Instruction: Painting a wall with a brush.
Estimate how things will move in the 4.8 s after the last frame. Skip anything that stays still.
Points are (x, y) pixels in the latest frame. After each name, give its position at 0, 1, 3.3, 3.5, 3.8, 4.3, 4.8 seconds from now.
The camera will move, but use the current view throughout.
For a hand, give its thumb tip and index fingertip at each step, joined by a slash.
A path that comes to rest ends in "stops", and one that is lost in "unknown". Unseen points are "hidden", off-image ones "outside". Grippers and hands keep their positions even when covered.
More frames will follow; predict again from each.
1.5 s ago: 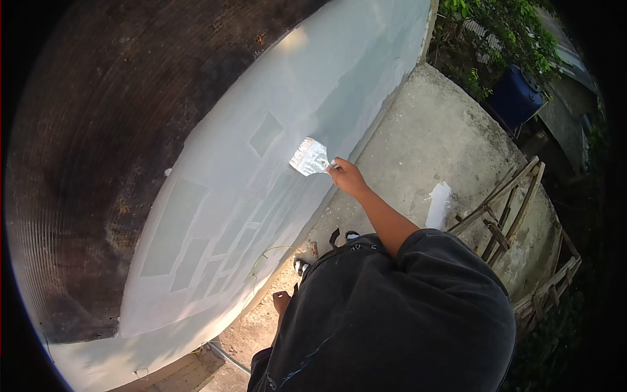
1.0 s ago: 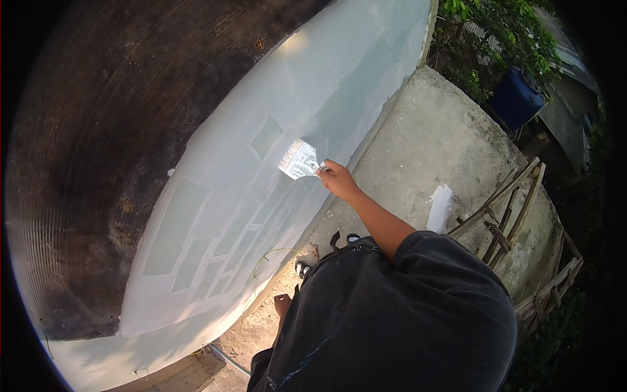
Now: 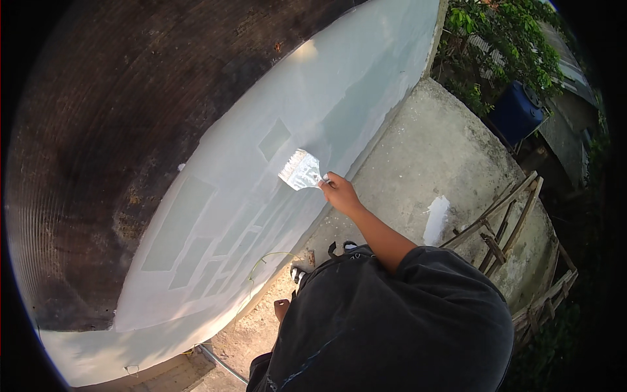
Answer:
wide paintbrush coated in white paint: (304, 171) (299, 192) (286, 199) (291, 193) (284, 195) (283, 197) (303, 192)
right hand: (320, 183)/(324, 187) (314, 201)/(320, 204) (303, 209)/(311, 208) (309, 205)/(316, 205) (302, 206)/(310, 207) (306, 207)/(312, 209) (317, 206)/(321, 211)

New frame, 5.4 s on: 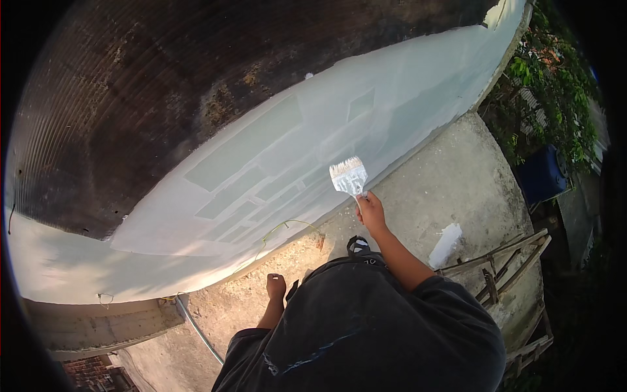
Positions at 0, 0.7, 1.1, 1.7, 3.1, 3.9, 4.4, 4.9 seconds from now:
wide paintbrush coated in white paint: (351, 179) (266, 231) (234, 242) (229, 244) (238, 231) (243, 230) (255, 217) (277, 205)
left hand: (279, 275)/(277, 276) (257, 302)/(255, 302) (256, 301)/(254, 302) (255, 309)/(253, 310) (261, 308)/(257, 309) stops
right hand: (358, 197)/(357, 203) (278, 251)/(281, 251) (248, 263)/(258, 259) (242, 263)/(251, 257) (255, 250)/(261, 247) (261, 247)/(269, 243) (270, 239)/(279, 233) (288, 233)/(294, 229)

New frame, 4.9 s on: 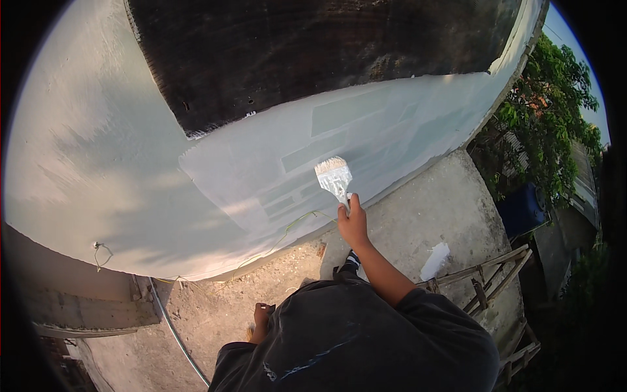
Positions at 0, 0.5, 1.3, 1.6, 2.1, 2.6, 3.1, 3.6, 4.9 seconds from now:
wide paintbrush coated in white paint: (335, 179) (333, 179) (334, 182) (333, 191) (334, 187) (330, 193) (312, 200) (310, 203) (286, 212)
right hand: (341, 206)/(347, 202) (341, 207)/(347, 201) (344, 208)/(348, 202) (344, 213)/(348, 206) (341, 213)/(345, 209) (336, 217)/(336, 217) (322, 221)/(321, 221) (320, 223)/(319, 223) (301, 231)/(302, 231)

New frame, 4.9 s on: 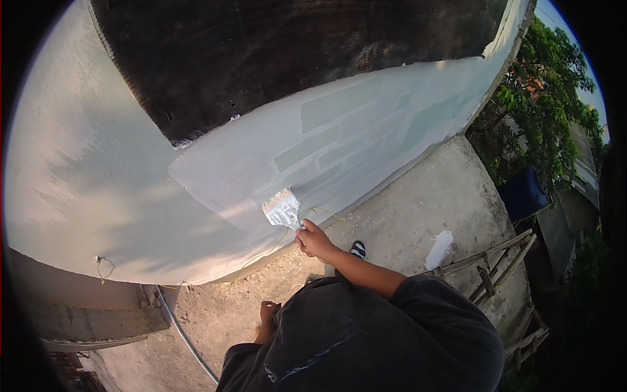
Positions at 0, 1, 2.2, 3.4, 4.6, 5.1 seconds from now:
wide paintbrush coated in white paint: (284, 211) (289, 212) (281, 209) (298, 202) (305, 197) (303, 200)
right hand: (300, 228)/(302, 229) (296, 234)/(298, 235) (297, 227)/(299, 232) (311, 220)/(311, 224) stops

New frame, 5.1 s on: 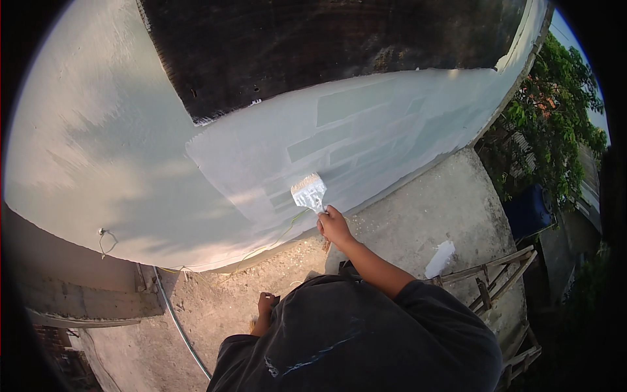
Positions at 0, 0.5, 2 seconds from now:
wide paintbrush coated in white paint: (311, 194) (314, 184) (280, 197)
right hand: (320, 214)/(320, 217) (328, 208)/(325, 209) (298, 216)/(304, 215)

